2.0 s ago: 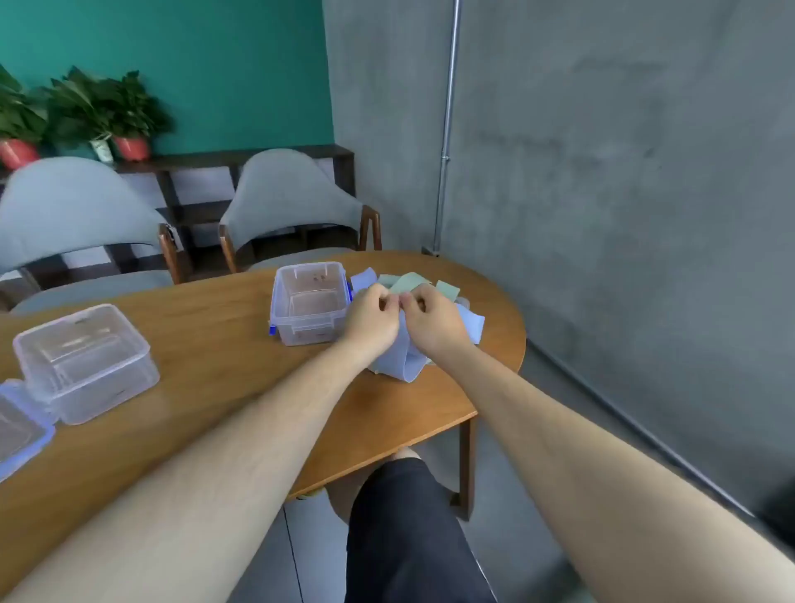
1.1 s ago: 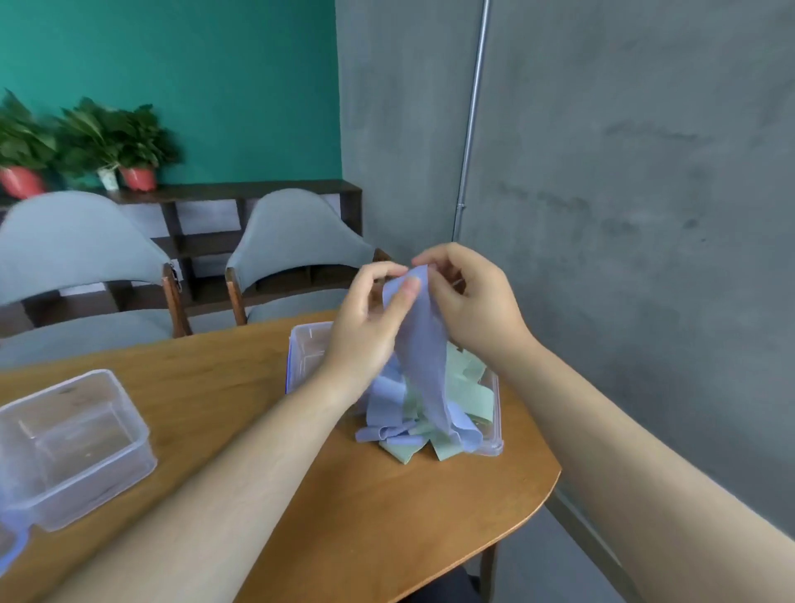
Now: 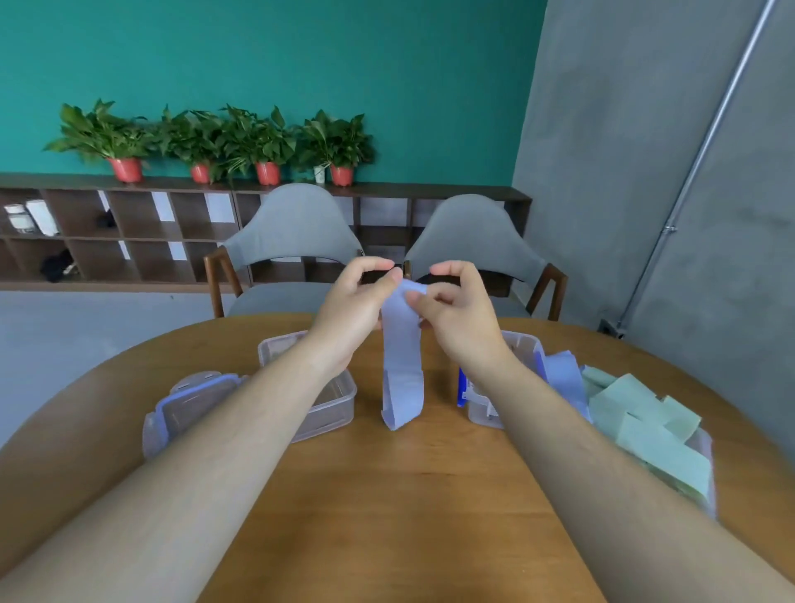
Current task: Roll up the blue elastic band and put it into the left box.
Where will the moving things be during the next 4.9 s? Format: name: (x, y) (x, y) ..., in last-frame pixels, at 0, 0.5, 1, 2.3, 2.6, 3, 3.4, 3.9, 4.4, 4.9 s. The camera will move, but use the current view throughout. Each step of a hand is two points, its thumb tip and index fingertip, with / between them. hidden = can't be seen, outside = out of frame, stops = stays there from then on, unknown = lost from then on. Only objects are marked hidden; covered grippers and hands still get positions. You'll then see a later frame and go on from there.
blue elastic band: (401, 357) (406, 373) (398, 378) (399, 505) (389, 493) (392, 488) (399, 487) (401, 476) (400, 475) (404, 461)
left hand: (399, 270)/(397, 263) (408, 309)/(401, 295) (396, 321)/(393, 320) (384, 411)/(386, 417) (380, 405)/(382, 399) (382, 402)/(375, 376) (387, 400)/(383, 376) (379, 403)/(383, 384) (393, 405)/(387, 387) (393, 408)/(391, 388)
right hand: (412, 292)/(433, 274) (421, 302)/(435, 284) (409, 315)/(407, 312) (406, 406)/(411, 410) (402, 396)/(404, 398) (415, 396)/(415, 375) (418, 395)/(417, 371) (416, 401)/(408, 381) (420, 400)/(410, 383) (415, 408)/(409, 385)

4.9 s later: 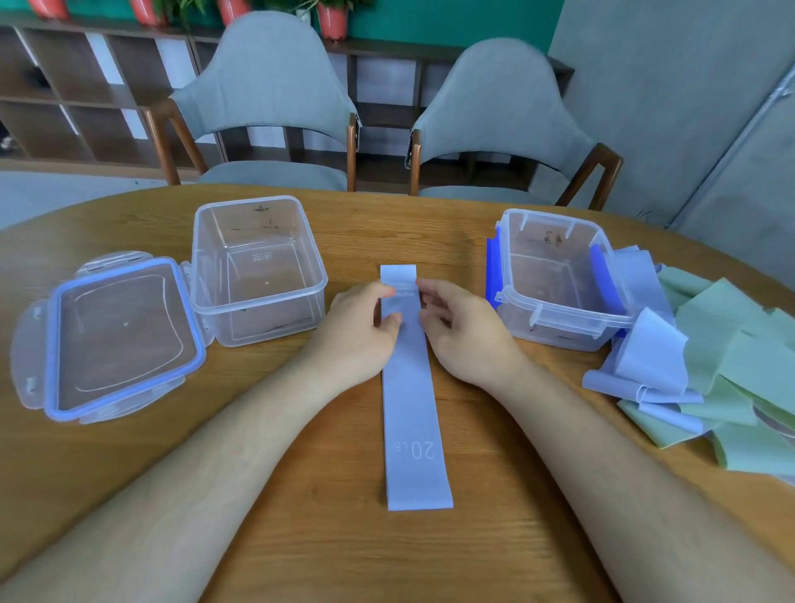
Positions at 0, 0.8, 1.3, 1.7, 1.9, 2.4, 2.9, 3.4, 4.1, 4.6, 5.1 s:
blue elastic band: (409, 378) (406, 371) (406, 371) (407, 371) (406, 369) (408, 369) (407, 371) (411, 388) (414, 408) (412, 418) (412, 408)
left hand: (396, 309)/(394, 282) (398, 331)/(392, 302) (394, 340)/(385, 309) (396, 349)/(391, 325) (397, 350)/(396, 326) (395, 352)/(392, 323) (390, 409)/(391, 362) (398, 455)/(403, 393) (403, 497)/(419, 459) (413, 519)/(407, 518) (409, 484)/(406, 496)
right hand: (427, 311)/(418, 280) (420, 326)/(411, 318) (417, 346)/(414, 318) (424, 344)/(421, 320) (415, 352)/(416, 320) (422, 356)/(423, 325) (438, 411)/(422, 387) (446, 452)/(435, 399) (446, 493)/(435, 470) (436, 514)/(435, 515) (438, 491)/(437, 498)

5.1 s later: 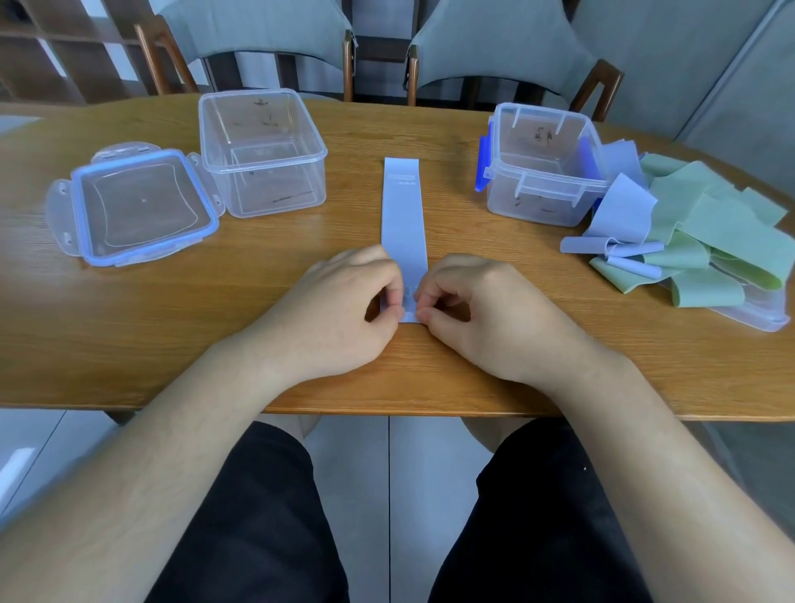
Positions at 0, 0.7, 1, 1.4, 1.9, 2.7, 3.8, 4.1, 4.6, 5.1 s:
blue elastic band: (404, 239) (403, 238) (402, 239) (402, 238) (404, 234) (403, 229) (404, 225) (401, 224) (398, 221) (398, 218)
left hand: (401, 304)/(398, 310) (397, 304)/(393, 318) (394, 301)/(392, 312) (393, 313)/(389, 318) (388, 298)/(389, 308) (386, 290)/(390, 290) (392, 279)/(396, 280) (391, 272)/(394, 275) (389, 268)/(398, 265) (395, 262)/(395, 264)
right hand: (427, 311)/(425, 316) (425, 314)/(418, 318) (426, 308)/(417, 311) (430, 311)/(423, 314) (429, 302)/(422, 301) (431, 292)/(419, 290) (427, 281)/(416, 275) (426, 272)/(413, 271) (419, 267)/(411, 267) (419, 268)/(408, 260)

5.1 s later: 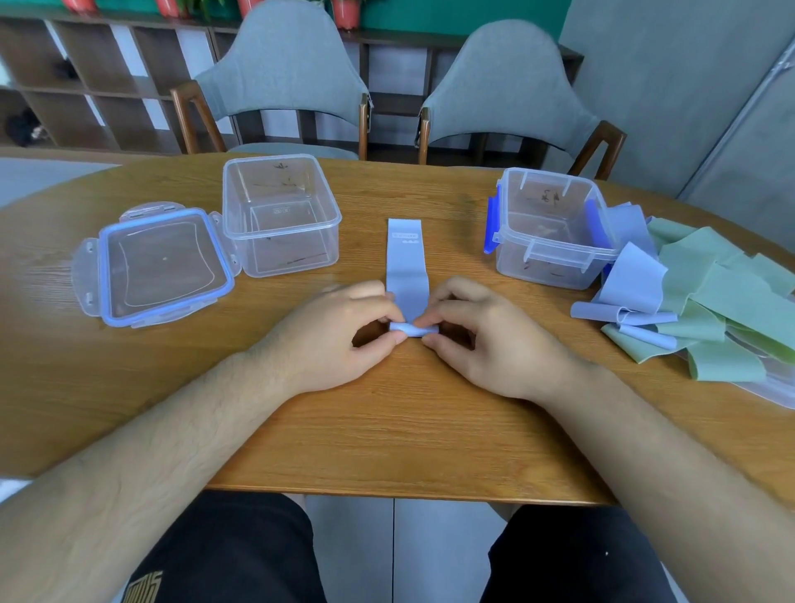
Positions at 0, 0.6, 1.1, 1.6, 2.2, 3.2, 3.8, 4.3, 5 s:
left hand: (404, 330)/(404, 329) (404, 316)/(398, 315) (403, 314)/(406, 302) (401, 309)/(408, 306) (410, 306)/(413, 295) (407, 292)/(403, 288) (406, 293)/(407, 293) (408, 303)/(402, 297) (405, 285)/(409, 276)
right hand: (428, 334)/(417, 326) (430, 324)/(421, 316) (428, 321)/(421, 311) (426, 310)/(419, 310) (429, 309)/(428, 303) (430, 300)/(428, 287) (429, 306)/(426, 288) (433, 309)/(428, 288) (432, 291)/(427, 284)

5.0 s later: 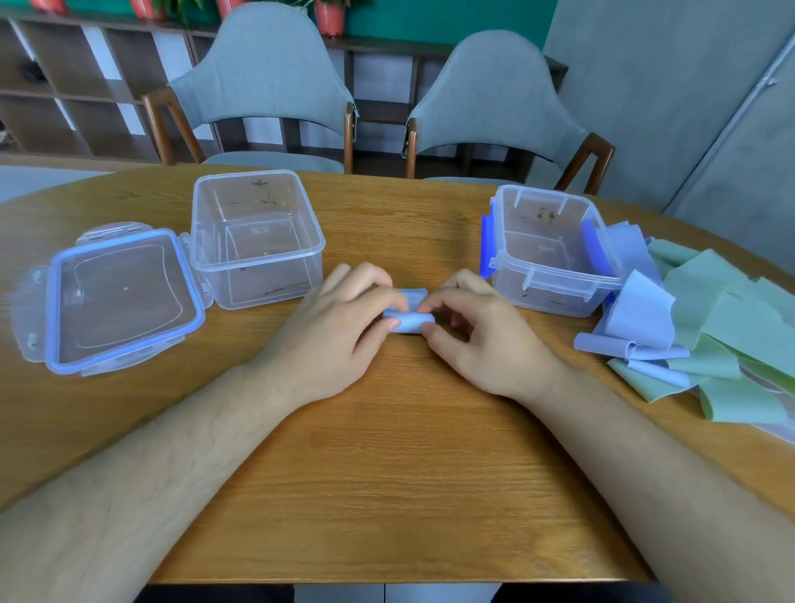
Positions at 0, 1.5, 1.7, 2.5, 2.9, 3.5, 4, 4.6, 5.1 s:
blue elastic band: (409, 316) (417, 278) (420, 284) (419, 278) (421, 281) (396, 271) (245, 208) (219, 276) (224, 275)
left hand: (397, 318)/(400, 307) (424, 290)/(414, 277) (427, 294)/(420, 288) (420, 285)/(413, 282) (422, 285)/(412, 292) (393, 280)/(390, 260) (280, 280)/(209, 231) (269, 281)/(209, 225) (269, 278)/(208, 225)
right hand: (426, 324)/(420, 315) (431, 284)/(421, 274) (438, 281)/(431, 289) (433, 279)/(428, 283) (434, 281)/(428, 291) (411, 283)/(414, 243) (268, 197)/(263, 191) (237, 265)/(231, 264) (230, 257)/(237, 261)

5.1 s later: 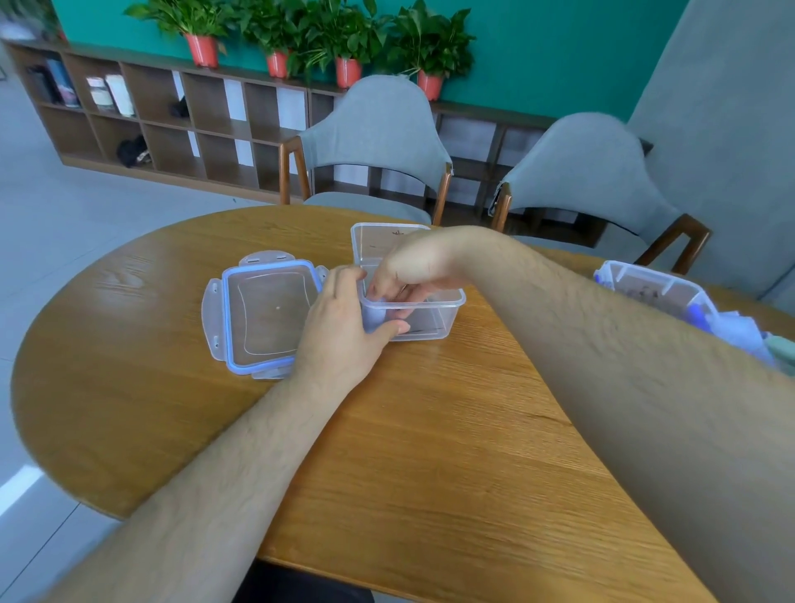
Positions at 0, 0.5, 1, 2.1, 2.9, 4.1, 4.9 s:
blue elastic band: (788, 405) (788, 405) (788, 405) outside outside (550, 439) (517, 451)
left hand: (406, 319)/(364, 268) (399, 314)/(373, 265) (410, 292)/(420, 282) outside outside (535, 285)/(543, 305) (503, 330)/(495, 297)
right hand: (378, 297)/(375, 300) (383, 285)/(384, 297) (436, 269)/(429, 294) outside outside (581, 299)/(573, 316) (547, 341)/(538, 340)

